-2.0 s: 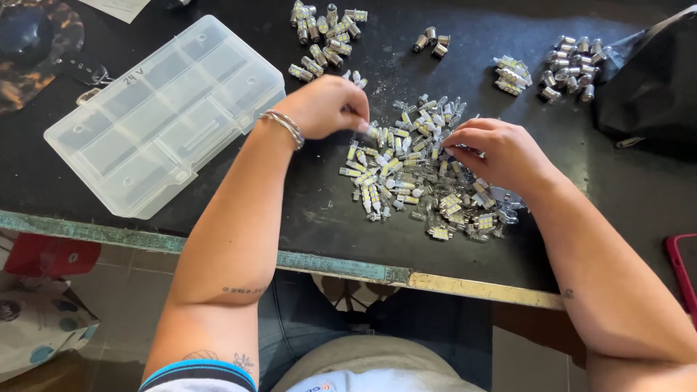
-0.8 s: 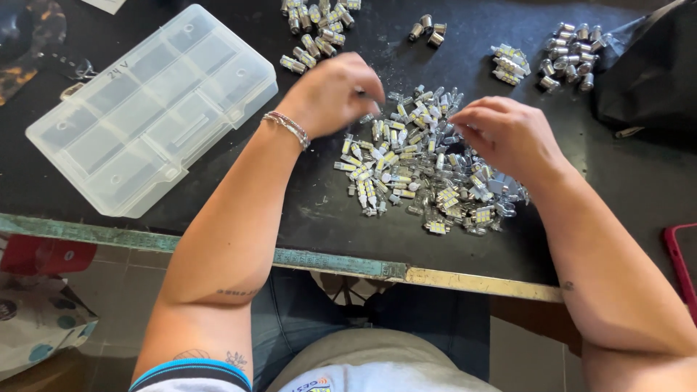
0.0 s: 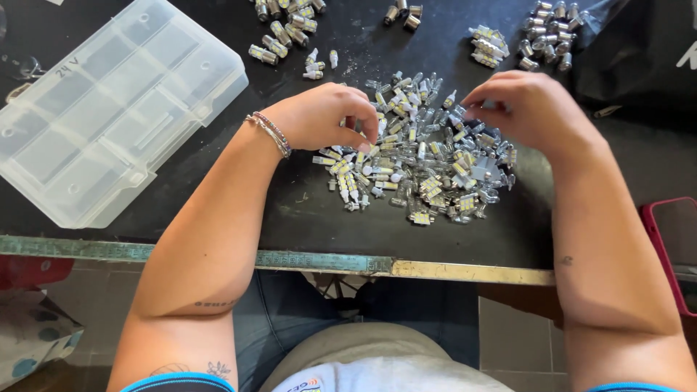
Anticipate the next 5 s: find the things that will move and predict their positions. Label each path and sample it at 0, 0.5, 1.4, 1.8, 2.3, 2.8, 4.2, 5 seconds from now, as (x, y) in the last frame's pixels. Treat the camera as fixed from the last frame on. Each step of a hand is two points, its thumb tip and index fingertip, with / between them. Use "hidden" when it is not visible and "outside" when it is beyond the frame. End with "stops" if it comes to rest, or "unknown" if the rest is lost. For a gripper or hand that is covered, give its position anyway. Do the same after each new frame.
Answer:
small white LED wedge bulb: (450, 100) (456, 121) (425, 122) (354, 58) (317, 69) (312, 66) hidden hidden
small white LED wedge bulb: (338, 88) (338, 88) (338, 88) (338, 88) (338, 88) (338, 88) (313, 86) hidden
left hand: (366, 149)/(368, 146) (363, 142)/(367, 145) (420, 124)/(422, 118) (348, 64)/(342, 59) (316, 75)/(311, 68) (304, 108)/(315, 62) (320, 97)/(325, 97) (345, 125)/(342, 122)
right hand: (467, 115)/(465, 107) (455, 126)/(452, 124) (425, 120)/(430, 110) (443, 101)/(440, 100) (437, 107)/(434, 106) (438, 110)/(433, 110) (441, 110)/(437, 111) (426, 109)/(423, 94)

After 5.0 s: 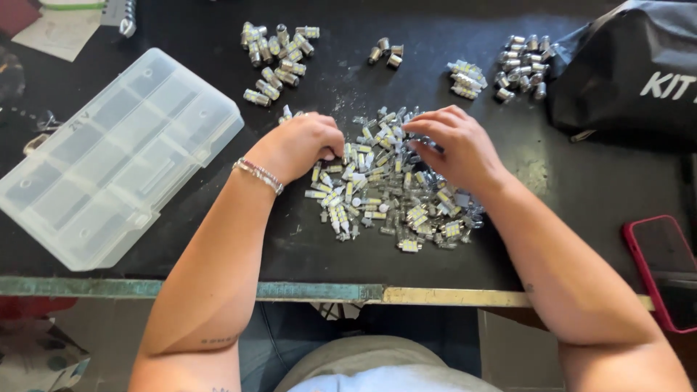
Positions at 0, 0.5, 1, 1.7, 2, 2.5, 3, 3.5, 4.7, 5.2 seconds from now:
small white LED wedge bulb: hidden hidden (390, 145) (390, 175) (380, 171) (297, 124) hidden hidden hidden hidden
small white LED wedge bulb: hidden hidden hidden hidden hidden hidden hidden hidden (404, 143) (392, 151)
left hand: (335, 157)/(331, 155) (323, 156)/(327, 151) (385, 160)/(383, 151) (398, 182)/(386, 169) (382, 178)/(367, 165) (296, 133)/(291, 121) (355, 146)/(353, 134) (404, 165)/(395, 151) (393, 155)/(392, 134) (391, 150)/(386, 141)
right hand: (408, 143)/(404, 130) (401, 149)/(390, 142) (409, 148)/(397, 145) (396, 181)/(397, 187) (394, 180)/(392, 184) (394, 174)/(388, 176) (409, 144)/(404, 138) (409, 146)/(408, 137) (408, 143)/(410, 137) (407, 149)/(403, 146)

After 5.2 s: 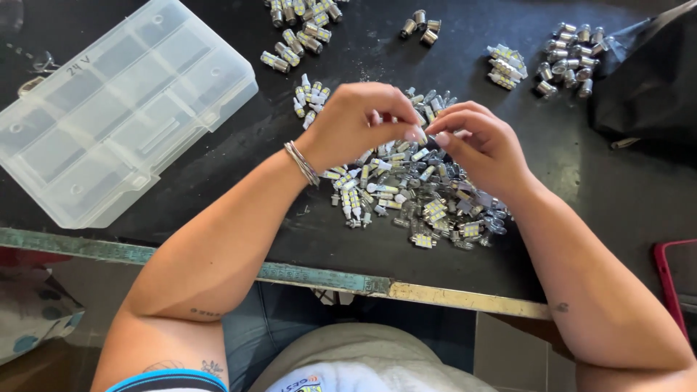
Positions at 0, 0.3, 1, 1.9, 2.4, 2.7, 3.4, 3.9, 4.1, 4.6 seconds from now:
small white LED wedge bulb: (420, 136) (407, 113) hidden hidden hidden hidden hidden hidden hidden hidden
left hand: (422, 134)/(417, 123) (408, 111)/(398, 112) (327, 102)/(319, 99) (395, 123)/(390, 121) (361, 113)/(360, 106) (310, 89)/(319, 95) (374, 114)/(382, 100) (395, 126)/(400, 118) (395, 133)/(403, 126) (409, 135)/(427, 94)
right hand: (436, 136)/(432, 131) (430, 143)/(426, 142) (427, 151)/(424, 147) (434, 138)/(430, 139) (434, 142)/(434, 140) (436, 140)/(431, 142) (433, 140)/(429, 140) (435, 143)/(434, 142) (434, 144)/(433, 141) (434, 141)/(429, 140)

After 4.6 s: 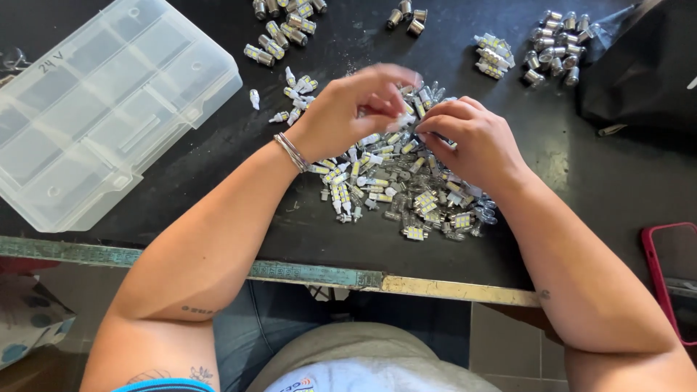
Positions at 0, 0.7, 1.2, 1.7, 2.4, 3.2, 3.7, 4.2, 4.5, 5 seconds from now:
small white LED wedge bulb: (404, 120) (416, 109) (303, 78) hidden hidden hidden hidden hidden hidden hidden
small white LED wedge bulb: hidden hidden hidden hidden (412, 125) (417, 114) (390, 104) (312, 84) hidden hidden
left hand: (398, 126)/(415, 84) (405, 111)/(416, 52) (292, 79)/(307, 55) (285, 98)/(308, 80) (313, 73)/(318, 63) (397, 139)/(407, 104) (391, 110)/(389, 98) (282, 86)/(318, 81) (316, 117)/(333, 76) (310, 118)/(313, 87)
right hand: (423, 132)/(418, 132) (421, 131)/(418, 132) (414, 136)/(403, 113) (419, 125)/(419, 113) (414, 130)/(417, 124) (421, 120)/(425, 116) (418, 133)/(430, 112) (427, 119)/(427, 123) stops

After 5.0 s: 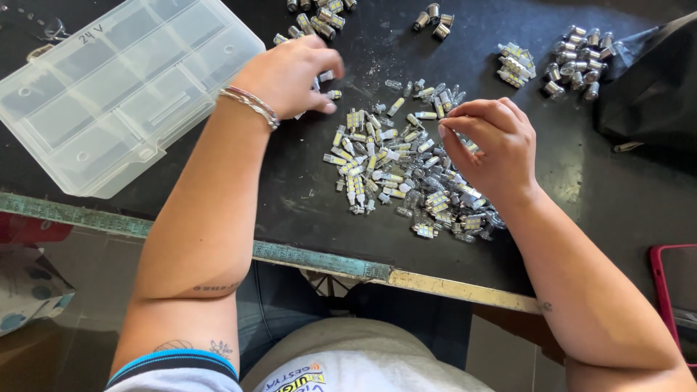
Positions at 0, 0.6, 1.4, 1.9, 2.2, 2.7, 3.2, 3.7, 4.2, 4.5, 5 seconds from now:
small white LED wedge bulb: hidden hidden hidden (423, 116) (429, 126) (433, 134) (434, 143) (431, 137) (431, 138) (432, 137) (322, 89)
left hand: (331, 111)/(336, 81) (321, 112)/(325, 100) (387, 142)/(381, 131) (419, 120)/(424, 110) (425, 112)/(428, 108) (428, 134)/(422, 129) (429, 142)/(426, 146) (414, 159)/(421, 118) (431, 144)/(421, 133) (429, 139)/(418, 132) (320, 93)/(312, 87)
right hand: (442, 121)/(443, 126) (443, 121)/(442, 126) (442, 122)/(443, 126) (426, 136)/(429, 120) (436, 129)/(439, 121) (436, 133)/(439, 125) (431, 145)/(435, 136) (431, 144)/(443, 134) (436, 141)/(444, 135) (432, 144)/(442, 134) (425, 145)/(428, 127)

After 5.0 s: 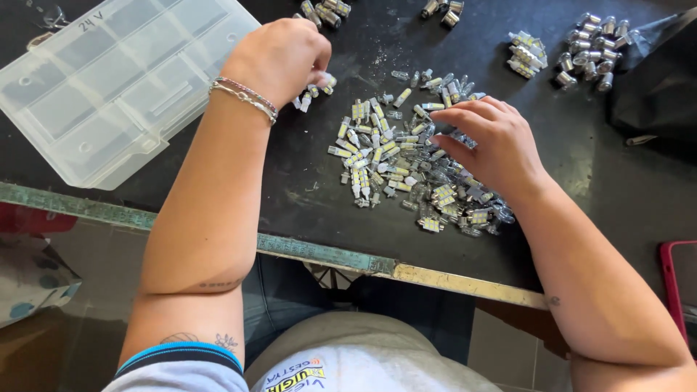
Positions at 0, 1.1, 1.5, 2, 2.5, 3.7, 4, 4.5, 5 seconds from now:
small white LED wedge bulb: hidden hidden hidden (435, 112) (439, 122) (441, 148) (443, 147) (444, 142) (438, 125)
left hand: (324, 84)/(315, 77) (393, 121)/(377, 126) (398, 140)/(385, 129) (434, 104)/(435, 94) (439, 121)/(440, 105) (438, 135)/(437, 147) (443, 133)/(436, 145) (438, 129)/(445, 137) (419, 112)/(431, 103)
right hand: (431, 137)/(435, 119) (434, 134)/(431, 127) (435, 133)/(431, 128) (434, 134)/(440, 121) (432, 142)/(443, 129) (428, 150)/(447, 153) (431, 150)/(450, 154) (434, 146)/(453, 150) (435, 144)/(442, 133)

